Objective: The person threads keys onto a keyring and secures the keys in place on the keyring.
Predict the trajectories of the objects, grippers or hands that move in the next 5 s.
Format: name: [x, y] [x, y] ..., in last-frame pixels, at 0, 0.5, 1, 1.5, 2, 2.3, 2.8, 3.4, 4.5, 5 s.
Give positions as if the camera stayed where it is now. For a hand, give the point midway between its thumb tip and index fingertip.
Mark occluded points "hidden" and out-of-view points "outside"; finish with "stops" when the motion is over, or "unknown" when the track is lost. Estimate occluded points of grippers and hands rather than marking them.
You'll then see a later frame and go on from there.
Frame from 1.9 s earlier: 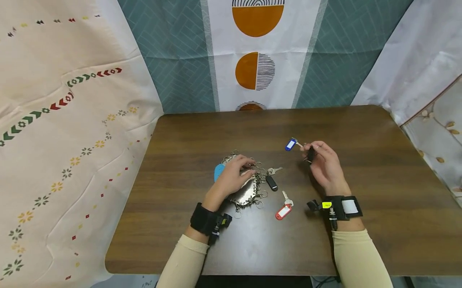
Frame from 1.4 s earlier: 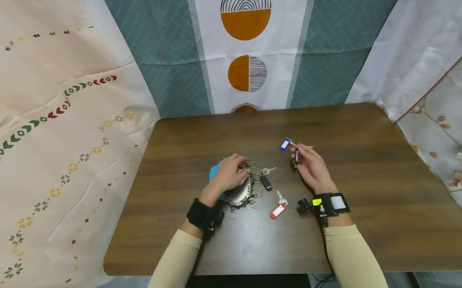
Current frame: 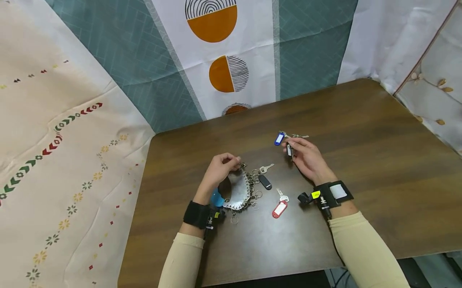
metal key organizer plate with rings and blue handle: [235, 190] [233, 187] [230, 187] [226, 188] [227, 185] [227, 184] [227, 185] [230, 188] [224, 195] [224, 195]
key with black tag and white label: [289, 150] [286, 151] [280, 153] [248, 174] [247, 175] [247, 176] [247, 176] [251, 177] [248, 185] [249, 186]
left hand: [238, 160] [233, 163] [228, 161] [233, 165] [241, 167] [240, 167] [241, 167] [244, 169] [243, 180] [243, 180]
right hand: [286, 140] [283, 141] [276, 145] [244, 164] [243, 167] [243, 167] [243, 168] [245, 170] [242, 177] [243, 178]

